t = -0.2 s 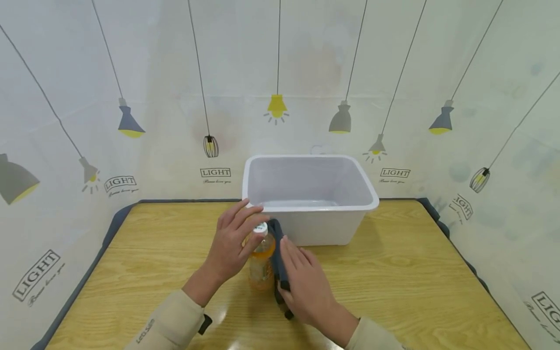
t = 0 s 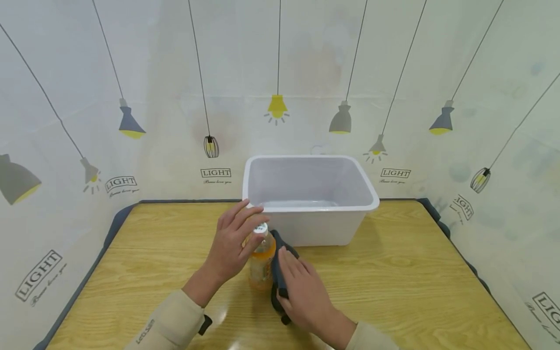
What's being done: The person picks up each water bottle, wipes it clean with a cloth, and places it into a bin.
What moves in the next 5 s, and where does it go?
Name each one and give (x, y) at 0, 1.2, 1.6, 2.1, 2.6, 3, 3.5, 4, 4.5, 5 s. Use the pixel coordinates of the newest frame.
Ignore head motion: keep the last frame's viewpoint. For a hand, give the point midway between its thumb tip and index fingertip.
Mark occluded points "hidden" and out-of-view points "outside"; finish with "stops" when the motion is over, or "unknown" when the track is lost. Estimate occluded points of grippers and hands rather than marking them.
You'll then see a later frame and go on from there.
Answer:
dark folded cloth: (279, 270) (291, 275) (282, 259) (274, 252) (275, 252) (280, 267) (298, 272) (299, 270) (295, 271) (323, 261)
right hand: (278, 267) (279, 254) (283, 235) (273, 241) (275, 244) (279, 255) (278, 278) (280, 274) (296, 255) (330, 239)

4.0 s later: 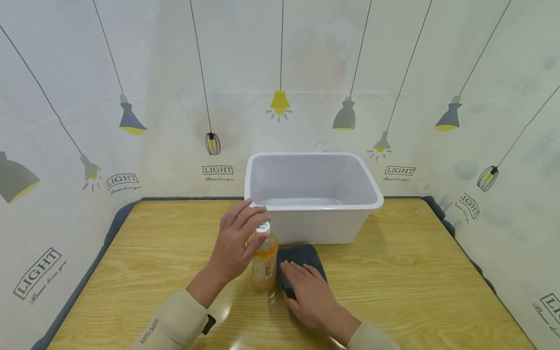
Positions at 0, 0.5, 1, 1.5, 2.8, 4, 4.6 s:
clear bottle with orange label and white cap: (264, 259) (265, 258) (264, 257) hidden (264, 258) (265, 209) (269, 157)
dark folded cloth: (301, 269) (298, 270) (326, 261) (381, 260) (355, 282) stops
right hand: (282, 273) (298, 255) (333, 238) (374, 244) (321, 272) (360, 190) (365, 192)

